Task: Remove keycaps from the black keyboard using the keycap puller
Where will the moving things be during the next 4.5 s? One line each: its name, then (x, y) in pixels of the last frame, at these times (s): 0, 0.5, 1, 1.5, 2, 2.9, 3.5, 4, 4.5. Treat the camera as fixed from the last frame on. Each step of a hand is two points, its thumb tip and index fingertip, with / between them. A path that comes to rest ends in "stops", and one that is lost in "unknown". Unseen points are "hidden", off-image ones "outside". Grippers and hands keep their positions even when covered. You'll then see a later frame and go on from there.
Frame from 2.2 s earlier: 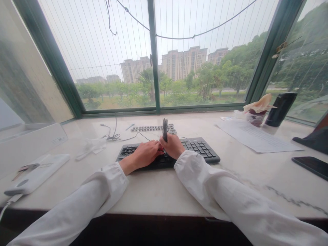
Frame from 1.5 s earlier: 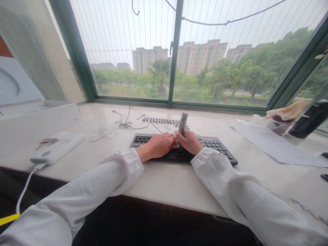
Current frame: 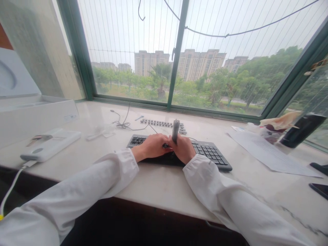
grey keycap puller with brush end: (175, 133) (174, 134) (174, 133) (173, 135) (167, 139) (177, 130) (197, 121) (194, 122) (194, 123)
left hand: (171, 149)/(173, 149) (174, 152)/(175, 151) (174, 150)/(174, 150) (173, 150)/(173, 150) (168, 148)/(165, 149) (168, 141)/(168, 137) (156, 132)/(154, 129) (164, 130)/(160, 130) (174, 129)/(168, 128)
right hand: (170, 137)/(171, 139) (169, 138)/(171, 138) (169, 137)/(171, 138) (169, 138)/(172, 138) (165, 142)/(168, 140) (170, 137)/(173, 143) (195, 124)/(194, 128) (193, 126)/(193, 130) (194, 127)/(193, 129)

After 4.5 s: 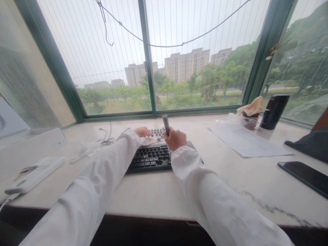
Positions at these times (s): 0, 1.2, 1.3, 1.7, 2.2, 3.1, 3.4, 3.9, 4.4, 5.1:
grey keycap puller with brush end: (167, 127) (166, 128) (166, 128) (166, 128) (166, 128) (166, 128) (166, 128) (166, 128) (166, 128) (158, 134)
left hand: (155, 136)/(150, 136) (149, 138)/(153, 135) (150, 138)/(152, 136) (146, 137)/(152, 135) (148, 139)/(151, 137) (152, 135)/(153, 134) (154, 136)/(154, 134) (154, 136)/(154, 134) (154, 134)/(154, 132) (143, 159)/(145, 155)
right hand: (166, 132)/(169, 133) (166, 132)/(168, 134) (166, 132)/(168, 134) (166, 133)/(168, 134) (166, 133)/(168, 134) (166, 133)/(168, 134) (166, 133)/(168, 134) (166, 133)/(168, 134) (166, 133)/(168, 134) (150, 141)/(155, 150)

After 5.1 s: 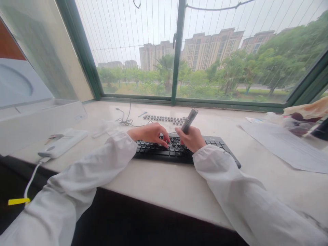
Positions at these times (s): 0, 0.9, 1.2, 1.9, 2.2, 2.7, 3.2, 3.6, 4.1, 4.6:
grey keycap puller with brush end: (188, 123) (180, 126) (177, 125) (176, 126) (178, 126) (178, 126) (173, 127) stops
right hand: (176, 129)/(182, 140) (171, 133)/(177, 144) (170, 133)/(174, 142) (168, 134)/(171, 142) (169, 133)/(173, 142) (171, 133)/(172, 141) (165, 134)/(167, 137) (165, 135)/(167, 137) (163, 135)/(166, 136) (164, 135)/(168, 139)

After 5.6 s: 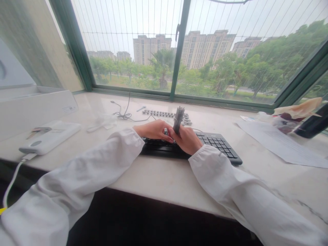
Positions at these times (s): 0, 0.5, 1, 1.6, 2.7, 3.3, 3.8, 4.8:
grey keycap puller with brush end: (178, 122) (178, 121) (177, 120) (171, 126) (170, 130) (192, 114) (208, 112) (188, 114)
left hand: (173, 142)/(172, 139) (172, 138)/(175, 137) (169, 142)/(169, 138) (166, 141)/(164, 137) (167, 142)/(167, 138) (171, 142)/(171, 140) (176, 134)/(177, 134) (177, 119)/(177, 117)
right hand: (170, 130)/(171, 131) (168, 129)/(174, 134) (168, 129)/(172, 134) (167, 132)/(168, 132) (167, 136)/(166, 130) (183, 120)/(182, 127) (197, 116)/(193, 121) (180, 120)/(176, 126)

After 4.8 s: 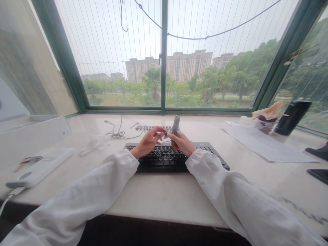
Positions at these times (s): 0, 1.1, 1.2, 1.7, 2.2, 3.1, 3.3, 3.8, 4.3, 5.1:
grey keycap puller with brush end: (175, 128) (184, 124) (182, 124) (183, 124) (182, 124) (183, 125) (182, 125) (182, 125) (182, 125) (176, 128)
small black keycap: (166, 134) (154, 133) (153, 134) (162, 128) hidden hidden hidden hidden hidden hidden
left hand: (165, 133)/(166, 131) (156, 137)/(154, 135) (154, 137)/(152, 135) (161, 132)/(161, 131) (162, 132)/(163, 130) (164, 132)/(164, 130) (164, 132)/(163, 130) (164, 132)/(163, 130) (164, 132)/(163, 130) (160, 155)/(159, 153)
right hand: (168, 134)/(166, 140) (179, 129)/(179, 135) (179, 130)/(179, 134) (183, 129)/(185, 131) (183, 130)/(184, 131) (183, 130)/(184, 132) (182, 130)/(184, 132) (183, 131)/(184, 132) (182, 131)/(183, 132) (167, 133)/(168, 144)

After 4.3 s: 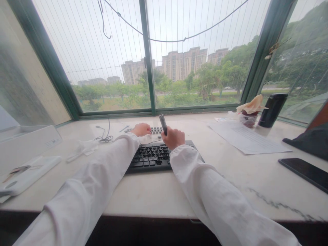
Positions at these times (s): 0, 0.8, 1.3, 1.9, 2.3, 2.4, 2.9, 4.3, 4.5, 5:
grey keycap puller with brush end: (164, 126) (155, 130) (152, 137) (151, 137) (150, 137) (149, 137) (150, 137) (142, 139) stops
left hand: (151, 133)/(151, 131) (140, 156)/(141, 155) (139, 157)/(141, 156) (138, 157)/(139, 157) (138, 157)/(139, 156) (138, 157)/(140, 157) (138, 158)/(140, 156) (138, 158)/(142, 154) stops
right hand: (164, 131)/(166, 133) (147, 135)/(150, 145) (140, 144)/(145, 147) (141, 145)/(145, 149) (141, 144)/(144, 150) (140, 145)/(144, 150) (140, 144)/(143, 149) (134, 151)/(141, 148) (134, 151)/(140, 148) (136, 149)/(140, 148)

